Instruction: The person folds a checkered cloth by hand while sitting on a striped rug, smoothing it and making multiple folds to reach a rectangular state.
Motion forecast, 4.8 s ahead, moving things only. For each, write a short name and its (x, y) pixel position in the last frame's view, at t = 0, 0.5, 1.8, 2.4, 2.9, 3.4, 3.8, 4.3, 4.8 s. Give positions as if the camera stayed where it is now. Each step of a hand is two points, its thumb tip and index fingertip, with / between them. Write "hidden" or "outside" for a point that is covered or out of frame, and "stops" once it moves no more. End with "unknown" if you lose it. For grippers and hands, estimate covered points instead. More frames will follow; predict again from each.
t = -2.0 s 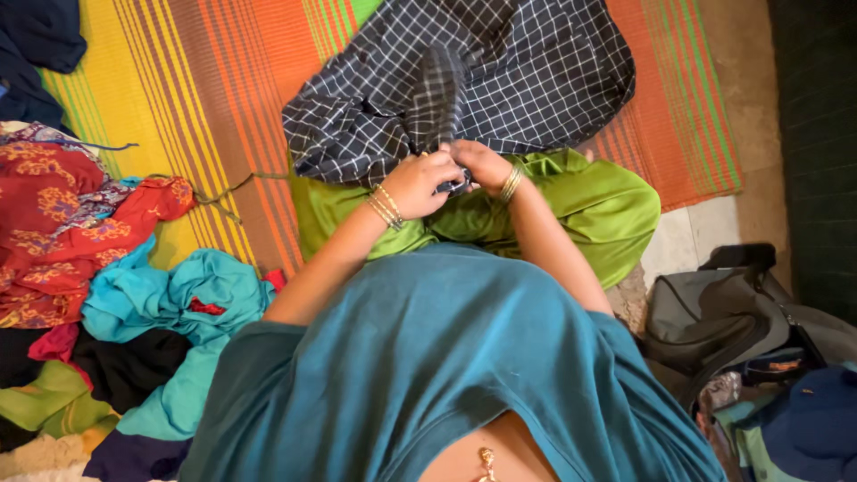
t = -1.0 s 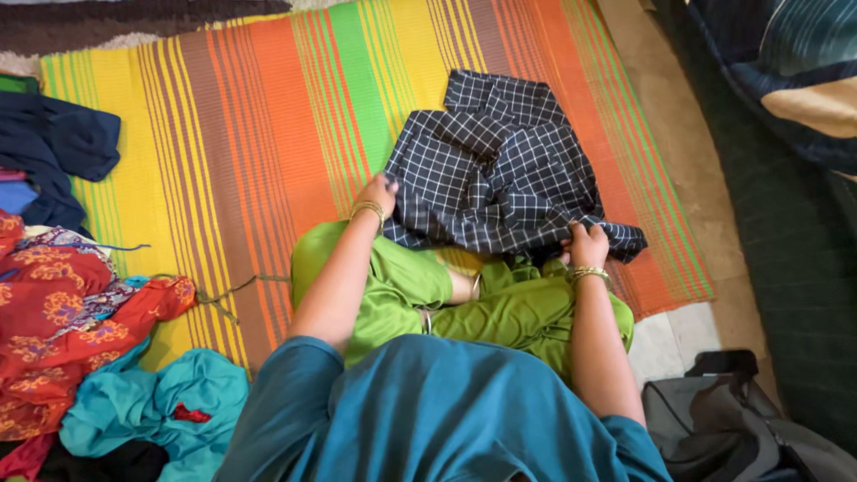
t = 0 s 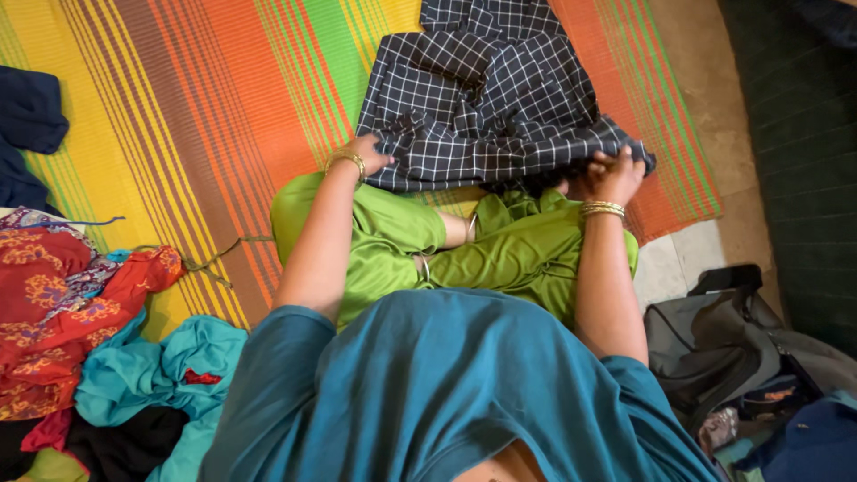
black checkered shirt: (489, 107) (512, 95) (646, 140) (439, 164) (457, 51) (452, 51) (458, 54) (457, 42) (421, 82)
left hand: (398, 160)/(376, 146) (483, 202)/(501, 176) unknown
right hand: (628, 146)/(633, 149) (494, 191)/(489, 165) outside (825, 114)/outside outside (565, 161)/(590, 155) (591, 148)/(598, 155) (696, 139)/(710, 134) (755, 231)/(762, 206)

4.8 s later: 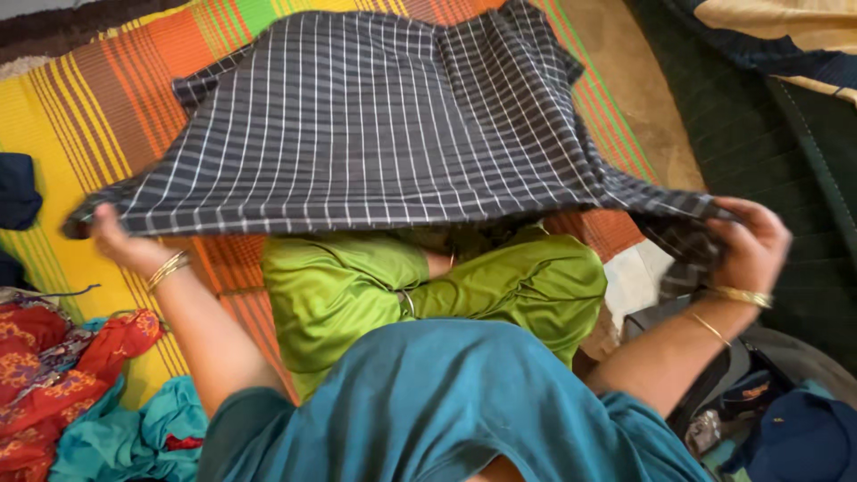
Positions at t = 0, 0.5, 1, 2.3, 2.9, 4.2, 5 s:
black checkered shirt: (388, 134) (430, 109) outside (396, 87) (380, 97) (380, 177) (380, 177)
left hand: (100, 204)/(101, 198) (166, 25)/(168, 36) (51, 40)/(74, 23) (213, 159)/(228, 186) (169, 184)/(173, 183) (284, 396)/(298, 386) (84, 353)/(79, 341)
right hand: (723, 233)/(725, 209) (690, 47)/(686, 30) (781, 52)/(807, 28) (621, 169)/(597, 154) (621, 174)/(620, 171) (556, 436)/(540, 420) (727, 318)/(719, 310)

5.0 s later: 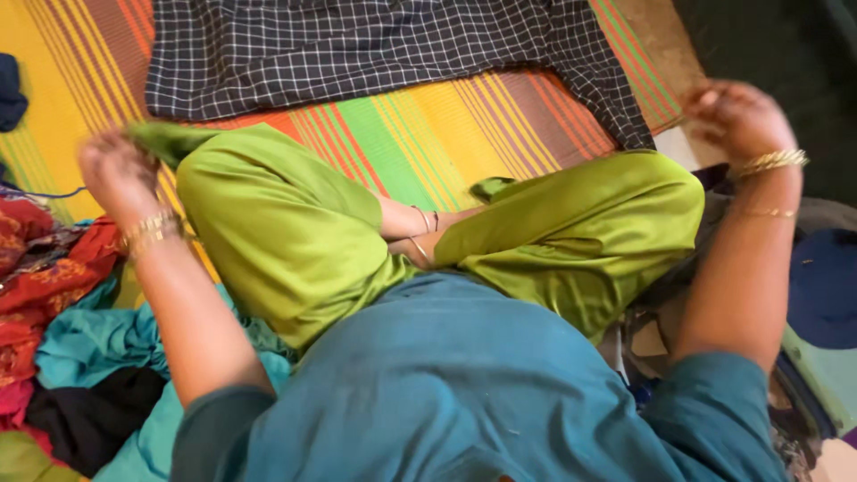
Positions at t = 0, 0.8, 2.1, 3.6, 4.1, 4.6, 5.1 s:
black checkered shirt: (388, 40) outside (406, 5) (403, 23) (399, 14) (402, 16) (405, 34)
left hand: (117, 142)/(111, 133) (242, 73)/(246, 85) (110, 106)/(115, 98) (218, 54)/(171, 54) (204, 47)/(207, 66) (191, 68)/(190, 81) (233, 40)/(202, 18)
right hand: (704, 98)/(697, 97) (611, 77)/(590, 89) (776, 29)/(817, 26) (612, 58)/(615, 65) (603, 59)/(606, 67) (654, 40)/(660, 29) (624, 31)/(633, 22)

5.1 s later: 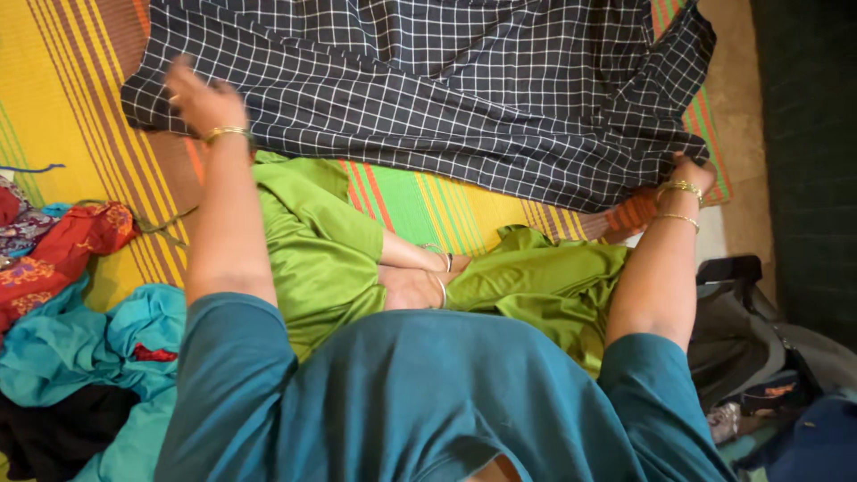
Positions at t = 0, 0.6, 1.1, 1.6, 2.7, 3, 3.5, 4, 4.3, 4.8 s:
black checkered shirt: (428, 87) (432, 89) (444, 87) (455, 85) (437, 85) (443, 88) (452, 109) (456, 118) (462, 121) (458, 125)
left hand: (222, 87)/(185, 61) (322, 124)/(311, 103) (316, 120)/(305, 101) (296, 76)/(273, 42) (293, 61)/(287, 47) (296, 68)/(290, 55) (300, 100)/(295, 97) (297, 118)/(289, 104) (312, 113)/(320, 91) (321, 118)/(328, 91)
right hand: (678, 149)/(691, 140) (664, 159)/(678, 148) (707, 162)/(727, 161) (719, 142)/(725, 130) (719, 123)/(727, 128) (713, 135)/(724, 138) (703, 157)/(715, 153) (685, 175)/(680, 164) (685, 178)/(679, 166) (680, 176)/(673, 167)

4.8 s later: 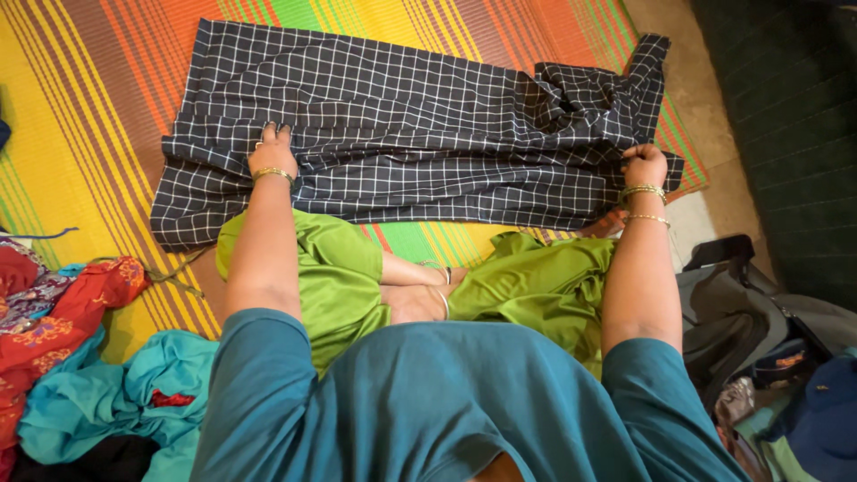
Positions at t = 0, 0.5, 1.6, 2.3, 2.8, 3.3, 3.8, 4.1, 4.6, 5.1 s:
black checkered shirt: (415, 141) (416, 140) (447, 157) (440, 164) (430, 162) (391, 41) (383, 77) (383, 77) (383, 77) (393, 79)
left hand: (283, 153)/(286, 126) (286, 149)/(284, 136) (227, 113)/(220, 112) (283, 156)/(265, 155) (242, 135)/(226, 149) outside (331, 150)/(312, 123) (353, 163)/(345, 144) (343, 168)/(343, 151) (329, 161)/(333, 148)
right hand: (634, 157)/(625, 150) (632, 147)/(628, 140) (723, 117)/(724, 109) (683, 120)/(691, 126) (697, 106)/(698, 119) unknown

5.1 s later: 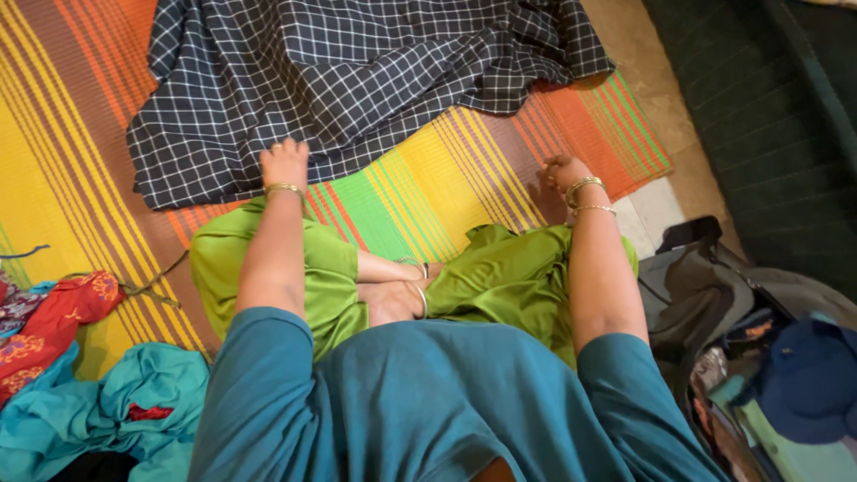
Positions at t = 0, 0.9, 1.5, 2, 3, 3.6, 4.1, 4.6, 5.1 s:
black checkered shirt: (355, 74) (331, 83) (332, 46) (330, 36) (361, 90) (356, 106) (346, 92) (337, 89) (348, 88)
left hand: (298, 162)/(300, 149) (157, 171)/(143, 174) (137, 150)/(129, 152) (106, 131)/(124, 141) (145, 194)/(140, 206) (139, 184)/(162, 193) (59, 234)/(53, 246) (289, 138)/(270, 106) (335, 152)/(310, 130)
right hand: (546, 167)/(542, 162) (548, 146)/(549, 139) (562, 54)/(570, 50) (614, 12)/(610, 17) (711, 183)/(699, 173) (669, 151)/(694, 158) (572, 135)/(582, 127) (563, 121)/(586, 116) (589, 124)/(596, 127)

